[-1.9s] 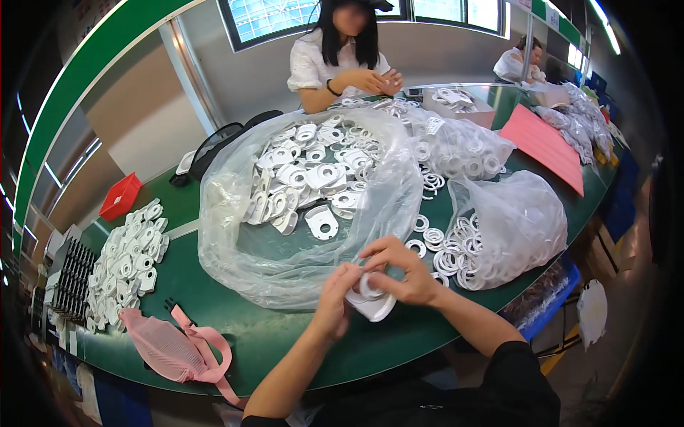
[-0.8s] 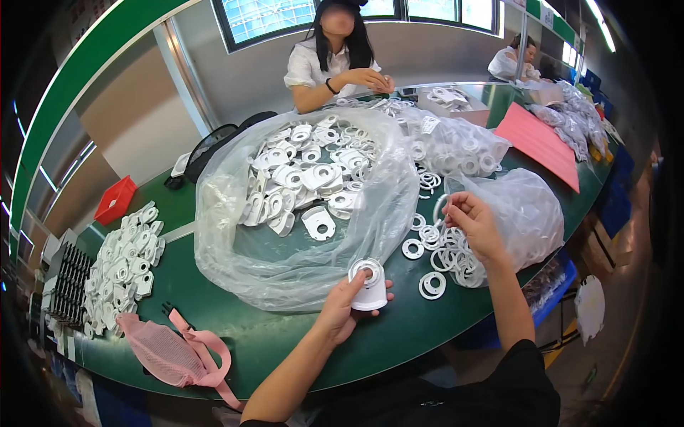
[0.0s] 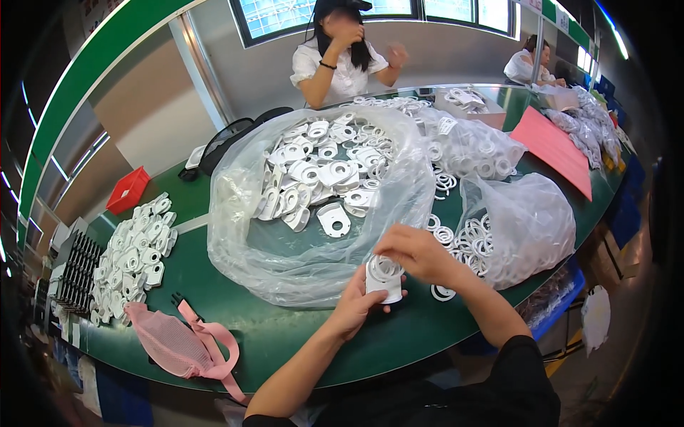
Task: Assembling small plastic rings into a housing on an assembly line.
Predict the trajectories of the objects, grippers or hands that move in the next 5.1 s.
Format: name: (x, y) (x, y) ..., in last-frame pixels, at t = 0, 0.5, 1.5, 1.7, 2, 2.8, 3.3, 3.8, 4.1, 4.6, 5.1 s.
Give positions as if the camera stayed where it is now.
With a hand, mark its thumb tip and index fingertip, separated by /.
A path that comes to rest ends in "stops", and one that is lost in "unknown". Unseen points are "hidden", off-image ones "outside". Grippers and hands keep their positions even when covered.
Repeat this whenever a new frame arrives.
white plastic housing: (384, 282) (387, 293) (390, 305) (388, 297) (385, 267) (397, 291) (383, 270) (381, 271) (383, 271) (385, 271) (388, 275)
white flat plastic ring: (384, 268) (388, 278) (392, 291) (389, 282) (378, 262) (389, 290) (381, 258) (381, 258) (382, 260) (385, 260) (389, 263)
white C-shaped plastic ring: (383, 267) (387, 277) (392, 288) (389, 281) (378, 261) (388, 289) (381, 257) (380, 257) (382, 258) (385, 259) (389, 262)
left hand: (388, 293)/(387, 263) (389, 289)/(391, 265) (382, 282)/(384, 291) (375, 277)/(381, 283) (372, 274)/(380, 266) (376, 279)/(376, 288) (384, 282)/(372, 271) (379, 281)/(370, 264) (380, 281)/(372, 262) (381, 282)/(374, 259) (386, 285)/(377, 260)
right hand: (389, 255)/(383, 250) (387, 272)/(378, 267) (389, 277)/(392, 277) (387, 265)/(386, 267) (390, 254)/(384, 256) (391, 275)/(390, 276) (391, 249)/(393, 259) (385, 266)/(388, 260) (390, 254)/(395, 262) (385, 270)/(390, 263) (390, 256)/(397, 265)

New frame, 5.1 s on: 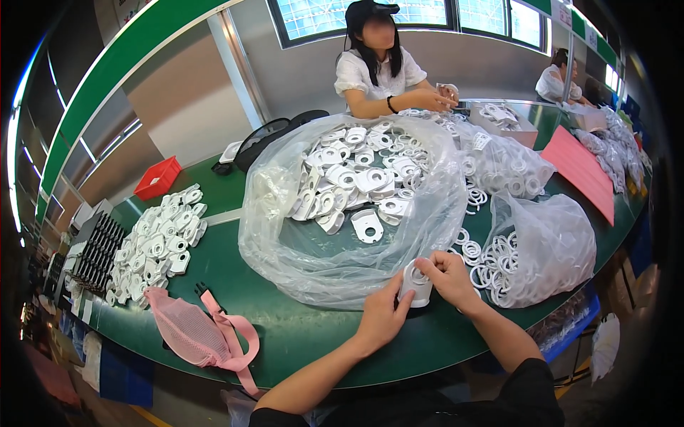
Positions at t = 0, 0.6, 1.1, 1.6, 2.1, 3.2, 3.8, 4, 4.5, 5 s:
white plastic housing: (416, 284) (411, 278) (414, 280) (411, 279) (407, 279) (410, 283) (409, 292) (409, 286) (395, 283) (396, 285)
white flat plastic ring: (418, 272) (413, 266) (416, 268) (412, 267) (410, 266) (412, 271) (413, 279) (413, 277) (400, 270) (399, 272)
white C-shaped plastic ring: (418, 271) (413, 265) (416, 267) (412, 266) (410, 265) (412, 270) (412, 278) (412, 276) (398, 270) (399, 272)
left hand: (413, 294)/(406, 269) (406, 287)/(402, 268) (410, 292)/(405, 271) (409, 290)/(403, 271) (404, 287)/(399, 271) (408, 291)/(402, 280) (406, 282)/(418, 273) (410, 287)/(411, 264) (380, 270)/(402, 274) (378, 271)/(405, 278)
right hand: (419, 265)/(425, 275) (422, 266)/(415, 267) (412, 279)/(417, 273) (420, 261)/(421, 265) (415, 271)/(413, 265) (420, 266)/(414, 256) (422, 269)/(416, 267) (421, 271)/(414, 265) (418, 266)/(414, 257) (415, 273)/(418, 268)

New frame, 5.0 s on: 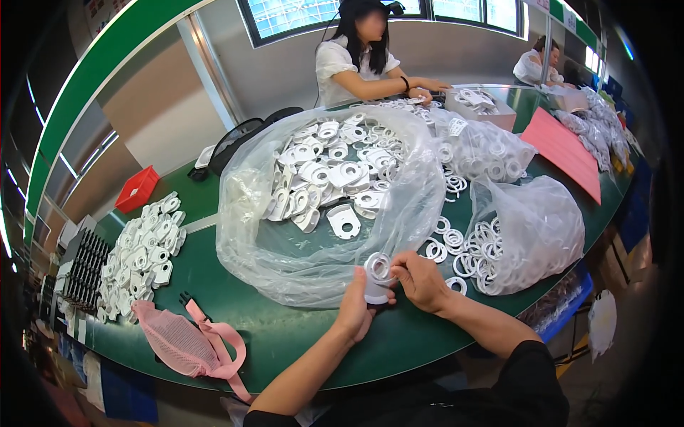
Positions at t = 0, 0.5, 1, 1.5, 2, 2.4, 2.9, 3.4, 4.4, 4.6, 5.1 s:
white plastic housing: (377, 280) (386, 274) (384, 284) (390, 296) (375, 286) (383, 288) (385, 282) (388, 284) (395, 297) (396, 304) (396, 274)
white flat plastic ring: (378, 267) (433, 253) (433, 253) (433, 253) (433, 253) (433, 253) hidden hidden hidden hidden hidden
white C-shaped plastic ring: (379, 267) (462, 216) hidden hidden hidden hidden hidden hidden hidden hidden hidden
white flat plastic ring: (436, 252) (436, 252) (454, 243) (393, 281) (372, 272) (381, 274) (382, 270) (386, 270) (397, 286) (399, 292) (388, 268)
white C-shaped plastic ring: hidden (426, 253) (426, 253) (426, 253) (426, 253) (428, 249) (388, 269) (385, 269) (397, 284) (399, 290) (387, 268)
left hand: (357, 268)/(387, 272) (389, 287)/(383, 260) (359, 268)/(394, 265) (387, 279)/(400, 275) (368, 273)/(382, 268) (388, 280)/(391, 270) (392, 293)/(387, 266) (391, 290)/(388, 265) (391, 288)/(389, 282) (388, 285)/(382, 290) (384, 279)/(387, 274)
right hand: (395, 267)/(398, 262) (467, 202)/(463, 201) (450, 237)/(462, 231) (396, 269)/(397, 266) (429, 246)/(429, 248) (432, 248)/(432, 243) (403, 261)/(400, 263) (396, 265)/(398, 265) (400, 274)/(398, 273) (398, 277)/(402, 275) (400, 258)/(394, 259)

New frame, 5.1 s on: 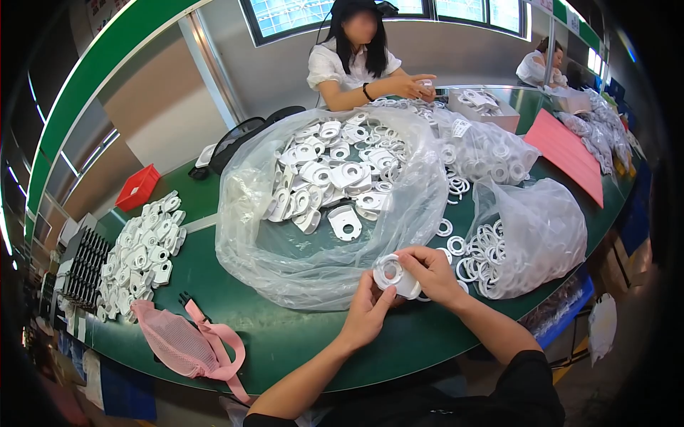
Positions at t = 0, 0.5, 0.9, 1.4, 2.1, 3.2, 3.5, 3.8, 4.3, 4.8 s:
white plastic housing: (397, 276) (401, 298) (386, 278) (392, 282) hidden hidden hidden hidden hidden hidden
white flat plastic ring: hidden hidden hidden hidden (391, 296) (412, 251) (402, 269) (405, 271) (376, 272) (387, 273)
white flat plastic ring: (389, 271) (391, 295) (381, 266) (390, 270) hidden hidden hidden hidden hidden hidden
white C-shaped plastic ring: (388, 270) (391, 294) (381, 265) (390, 269) hidden hidden hidden hidden hidden hidden
white plastic housing: hidden hidden hidden hidden hidden (373, 265) (381, 279) (383, 289) (378, 285) (388, 286)
white C-shaped plastic ring: (423, 290) (423, 290) (423, 290) (423, 290) (423, 290) (423, 290) (423, 290) (423, 290) (423, 290) (406, 269)
left hand: (385, 282)/(388, 276) (382, 283)/(380, 292) (382, 279)/(376, 269) (392, 290)/(382, 261) (194, 206)/(188, 213) (368, 275)/(379, 252) (372, 279)/(392, 268) (380, 281)/(386, 272) (373, 277)/(383, 268) (389, 294)/(388, 266)
right hand: (402, 261)/(395, 262) (397, 281)/(394, 279) (396, 267)/(393, 269) (393, 279)/(401, 268) (394, 285)/(395, 277) (414, 248)/(414, 242) (407, 260)/(405, 255) (408, 260)/(403, 256) (419, 263)/(417, 255) (414, 258)/(412, 255)

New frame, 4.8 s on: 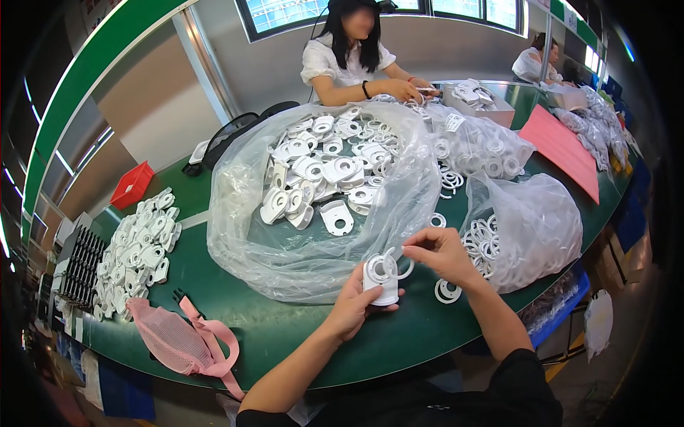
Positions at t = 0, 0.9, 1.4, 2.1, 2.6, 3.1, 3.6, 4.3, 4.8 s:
white flat plastic ring: (379, 268) (379, 271) (389, 285) (385, 283) (383, 288) (386, 267) (388, 268) (386, 265) (381, 263)
white plastic housing: (381, 281) (378, 284) (386, 294) (393, 284) (392, 290) (387, 278) (388, 281) (386, 277) (381, 275)
white C-shaped plastic ring: (399, 264) (379, 269) (389, 283) (385, 282) (383, 287) (386, 266) (388, 267) (385, 264) (380, 262)
left hand: (382, 288)/(380, 261) (382, 285)/(381, 261) (382, 283)/(377, 282) (375, 276)/(382, 281) (374, 278)/(373, 284) (390, 289)/(378, 267) (389, 290)/(380, 263) (388, 288)/(380, 260) (384, 286)/(378, 262)
right hand: (407, 252)/(405, 249) (390, 266)/(392, 258) (391, 272)/(389, 270) (392, 265)/(386, 265) (388, 274)/(385, 271) (388, 262)/(401, 268) (391, 260)/(400, 262) (392, 261)/(397, 260) (395, 266)/(396, 261)

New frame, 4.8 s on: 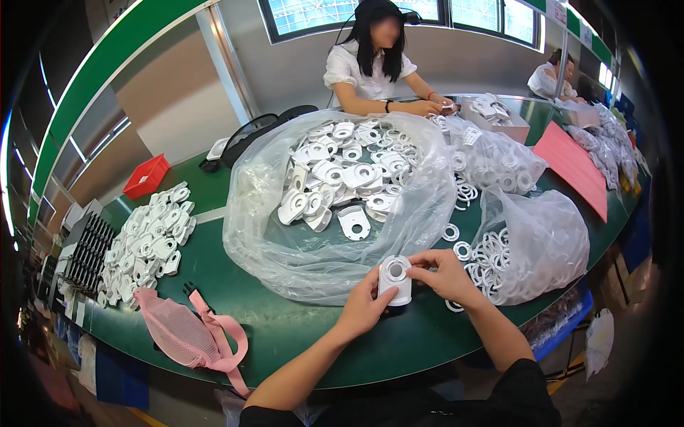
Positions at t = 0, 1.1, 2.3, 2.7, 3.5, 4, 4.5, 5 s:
white flat plastic ring: (395, 269) (410, 273) (398, 267) (402, 272) hidden hidden hidden hidden
white plastic housing: (394, 281) (410, 282) (397, 279) (402, 282) (154, 201) hidden hidden hidden
white C-shaped plastic ring: (395, 268) (409, 272) (398, 266) (402, 271) hidden hidden hidden hidden
heap of white plastic housings: (335, 175) (335, 175) (335, 175) (335, 175) (335, 175) (335, 175) (333, 177) (340, 201)
left hand: (397, 292)/(392, 268) (407, 295)/(400, 260) (400, 292)/(393, 265) (400, 296)/(395, 262) (151, 200)/(160, 201) (302, 165)/(302, 168) (312, 150)/(293, 151) (324, 190)/(329, 179)
right hand: (409, 273)/(409, 269) (408, 279)/(424, 275) (405, 274)/(406, 264) (404, 271)/(413, 270) (423, 254)/(417, 248) (420, 253)/(416, 248) (425, 261)/(423, 254) (422, 260)/(419, 254)

